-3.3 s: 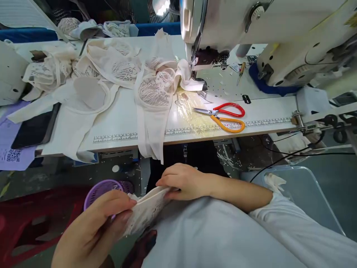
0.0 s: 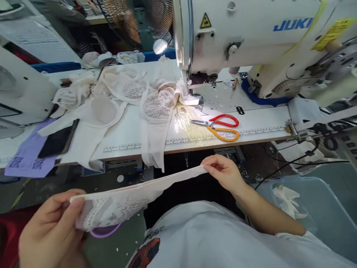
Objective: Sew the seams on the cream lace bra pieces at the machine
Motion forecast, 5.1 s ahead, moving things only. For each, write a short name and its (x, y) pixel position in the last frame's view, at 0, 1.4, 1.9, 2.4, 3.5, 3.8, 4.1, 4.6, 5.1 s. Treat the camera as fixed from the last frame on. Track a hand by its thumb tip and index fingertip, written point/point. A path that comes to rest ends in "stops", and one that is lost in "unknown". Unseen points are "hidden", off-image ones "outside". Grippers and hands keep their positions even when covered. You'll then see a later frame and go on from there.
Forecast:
cream lace bra piece: (126, 203) (152, 156) (159, 148) (150, 150) (160, 179) (156, 173) (153, 168) (165, 171) (171, 169)
right hand: (204, 167)/(204, 167) (215, 163)/(214, 162) (225, 139)/(227, 135) (222, 140)/(217, 141) (164, 182)/(167, 165) (168, 169)/(169, 168) (168, 170)/(171, 167) (179, 174)/(181, 168) (222, 135)/(216, 131)

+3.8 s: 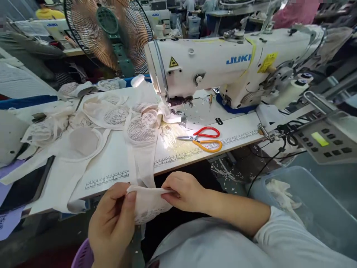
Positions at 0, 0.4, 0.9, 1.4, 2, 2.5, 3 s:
cream lace bra piece: (148, 204) (145, 198) (158, 198) (164, 195) (163, 198) (162, 203) (162, 203)
red and orange scissors: (199, 138) (199, 138) (199, 138) (199, 143) (192, 184) (194, 184) (195, 185)
left hand: (131, 191)/(130, 193) (128, 183)/(120, 184) (149, 172)/(143, 176) (157, 174)/(159, 181) (165, 177)/(165, 188) stops
right hand: (161, 195)/(162, 193) (160, 197)/(165, 192) (173, 198)/(174, 190) (209, 148)/(203, 145) (191, 206)/(202, 187) (191, 207)/(202, 187) (190, 198)/(201, 187)

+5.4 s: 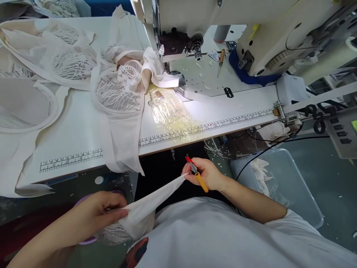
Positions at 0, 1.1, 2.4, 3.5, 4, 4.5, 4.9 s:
cream lace bra piece: (137, 216) (100, 171) (105, 211) (143, 225) (157, 219) (137, 225) (151, 194)
red and orange scissors: (195, 171) (194, 113) (224, 84) stops
left hand: (131, 210)/(121, 220) (116, 144)/(92, 145) (116, 188)/(100, 197) unknown
right hand: (184, 179)/(189, 176) (186, 127)/(191, 124) (168, 165)/(161, 164) (195, 173)/(196, 176) (197, 184)/(193, 169) (190, 172)/(190, 175) (199, 164)/(197, 166)

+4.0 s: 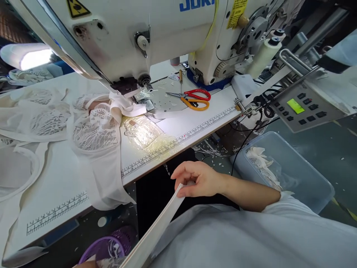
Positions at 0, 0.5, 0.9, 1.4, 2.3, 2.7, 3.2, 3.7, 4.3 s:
cream lace bra piece: (142, 247) (131, 259) (148, 221) (146, 235) (132, 212) (132, 211) (155, 205) (126, 215) (123, 220)
red and orange scissors: (188, 98) (188, 98) (188, 98) (188, 98) (188, 98) (188, 98) (186, 101) (195, 175) (196, 185)
right hand: (177, 199)/(174, 186) (177, 188)/(178, 191) (187, 176)/(188, 178) (193, 187)/(192, 189) (180, 189)/(179, 187) (175, 182)/(178, 183) (196, 102)/(195, 99) (207, 206)/(207, 178) (199, 219)/(204, 186)

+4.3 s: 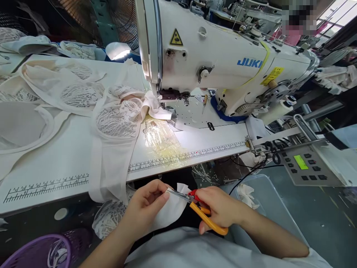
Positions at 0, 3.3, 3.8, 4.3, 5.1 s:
cream lace bra piece: (123, 217) hidden hidden (103, 237) (164, 234)
red and orange scissors: (197, 204) (196, 111) stops
cream lace bra piece: (117, 124) (9, 73) outside outside outside
right hand: (193, 243)/(203, 208) outside unknown

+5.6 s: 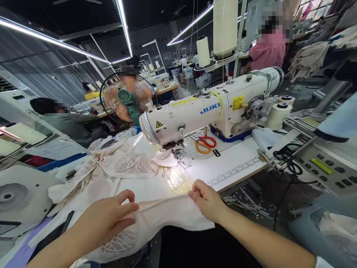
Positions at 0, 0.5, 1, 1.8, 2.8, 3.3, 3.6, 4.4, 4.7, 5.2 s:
cream lace bra piece: (142, 227) (136, 200) (142, 187) (137, 187) (127, 183) stops
left hand: (130, 213)/(135, 215) (130, 173)/(130, 178) (159, 155)/(158, 158) (166, 160)/(166, 158) (172, 169)/(173, 168) (172, 171)/(174, 166) (172, 171)/(173, 166) (174, 173)/(175, 166) (172, 170)/(175, 163) (175, 170)/(175, 163)
right hand: (188, 194)/(194, 197) (174, 175)/(175, 174) (175, 170)/(171, 166) (176, 173)/(176, 175) (174, 191)/(171, 189) (173, 193)/(170, 191) (173, 193)/(170, 191) (175, 184)/(172, 184) (177, 180)/(174, 179) (177, 181)/(173, 180)

